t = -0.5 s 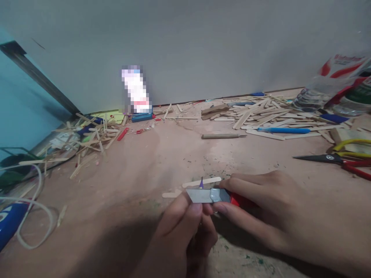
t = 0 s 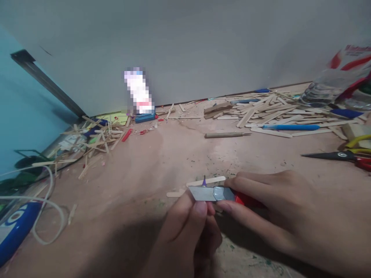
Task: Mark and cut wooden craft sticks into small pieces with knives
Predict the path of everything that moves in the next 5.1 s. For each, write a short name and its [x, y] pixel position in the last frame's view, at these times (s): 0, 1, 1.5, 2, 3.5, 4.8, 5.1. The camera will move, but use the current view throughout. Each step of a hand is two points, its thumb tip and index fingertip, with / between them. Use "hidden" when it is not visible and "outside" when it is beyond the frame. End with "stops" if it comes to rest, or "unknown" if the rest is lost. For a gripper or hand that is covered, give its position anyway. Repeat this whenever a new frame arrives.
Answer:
red utility knife: [234, 197] [246, 199] [244, 202] [243, 198] [240, 201] stops
yellow pencil with purple spots: [203, 216] hidden hidden hidden [212, 243] [211, 246] [211, 247]
right hand: [224, 197]/[243, 213] [235, 206]/[255, 216] [229, 204]/[251, 220] [229, 197]/[255, 216] [225, 201]/[244, 220] [224, 202]/[246, 221] [222, 203]/[247, 222]

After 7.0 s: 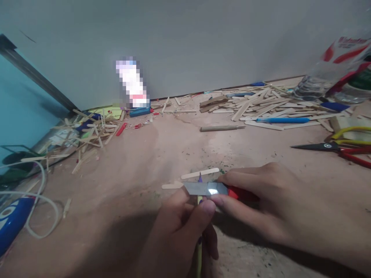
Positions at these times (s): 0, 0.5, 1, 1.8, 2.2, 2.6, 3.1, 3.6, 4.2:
yellow pencil with purple spots: [199, 238] [200, 239] [200, 238] [199, 234] [197, 235] [197, 236] [197, 237] [197, 238] [192, 232]
left hand: [219, 197]/[216, 199] [220, 198]/[216, 201] [219, 198]/[213, 198] [220, 194]/[212, 200] [217, 195]/[211, 204] [215, 194]/[213, 200] [215, 196]/[213, 203] [215, 194]/[213, 201] [208, 189]/[208, 213]

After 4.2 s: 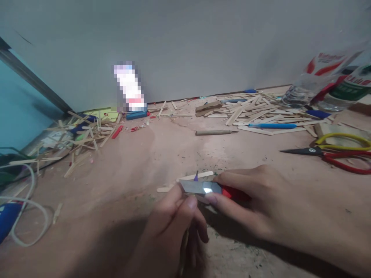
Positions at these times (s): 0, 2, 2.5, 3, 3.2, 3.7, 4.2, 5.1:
red utility knife: [224, 191] [239, 138] [251, 139] [251, 139] [242, 142] [225, 189] [225, 184] [223, 183]
yellow pencil with purple spots: [187, 236] hidden hidden hidden [199, 236] [194, 231] stops
right hand: [209, 192]/[228, 208] [225, 143]/[236, 150] [206, 206]/[201, 198] [219, 147]/[236, 162] [233, 145]/[237, 148] [220, 191]/[213, 192] [220, 189]/[216, 196] [221, 188]/[220, 195]

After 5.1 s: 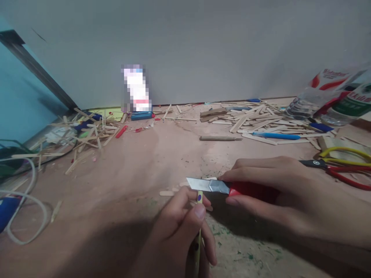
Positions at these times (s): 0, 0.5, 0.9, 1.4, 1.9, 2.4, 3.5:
red utility knife: [233, 189] [238, 171] [237, 180] [237, 193] [235, 189] [242, 170] [235, 190]
left hand: [202, 198]/[208, 207] [215, 205]/[212, 217] [215, 203]/[209, 210] [220, 204]/[209, 216] [216, 202]/[203, 216] [218, 205]/[205, 218] [224, 210]/[206, 219]
right hand: [228, 194]/[226, 201] [230, 176]/[228, 176] unknown

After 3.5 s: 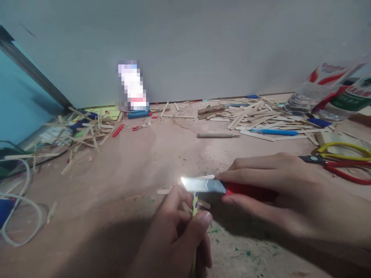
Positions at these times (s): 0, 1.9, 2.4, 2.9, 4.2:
red utility knife: [230, 188] [224, 197] [228, 172] [235, 147] [254, 152]
yellow pencil with purple spots: [194, 239] hidden [188, 250] hidden [179, 188]
right hand: [225, 186]/[224, 195] [223, 198]/[212, 198] [224, 180]/[215, 180] [227, 151]/[233, 157] [182, 190]/[175, 131]

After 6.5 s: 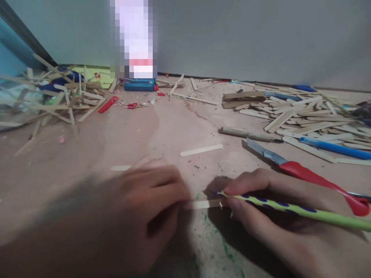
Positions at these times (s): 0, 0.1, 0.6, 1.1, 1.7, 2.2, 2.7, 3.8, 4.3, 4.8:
yellow pencil with purple spots: [293, 209] [285, 217] [259, 222] [260, 225] [261, 224] stops
wooden craft stick: [197, 205] [196, 205] [205, 210] [202, 210] [209, 207] stops
left hand: [174, 199]/[188, 211] [175, 196]/[189, 209] [177, 209]/[178, 228] [182, 203]/[183, 226] [185, 210]/[195, 224] [184, 206]/[194, 223] [181, 207]/[195, 225] [178, 206]/[192, 225] [179, 205]/[195, 223] [182, 206]/[195, 225]
right hand: [222, 190]/[223, 198] [218, 200]/[222, 213] [216, 205]/[224, 224] [214, 207]/[222, 226] [217, 210]/[222, 226] [216, 210]/[220, 226] [218, 206]/[220, 225] [211, 214]/[222, 224] [212, 214]/[222, 225] [215, 212]/[219, 222]

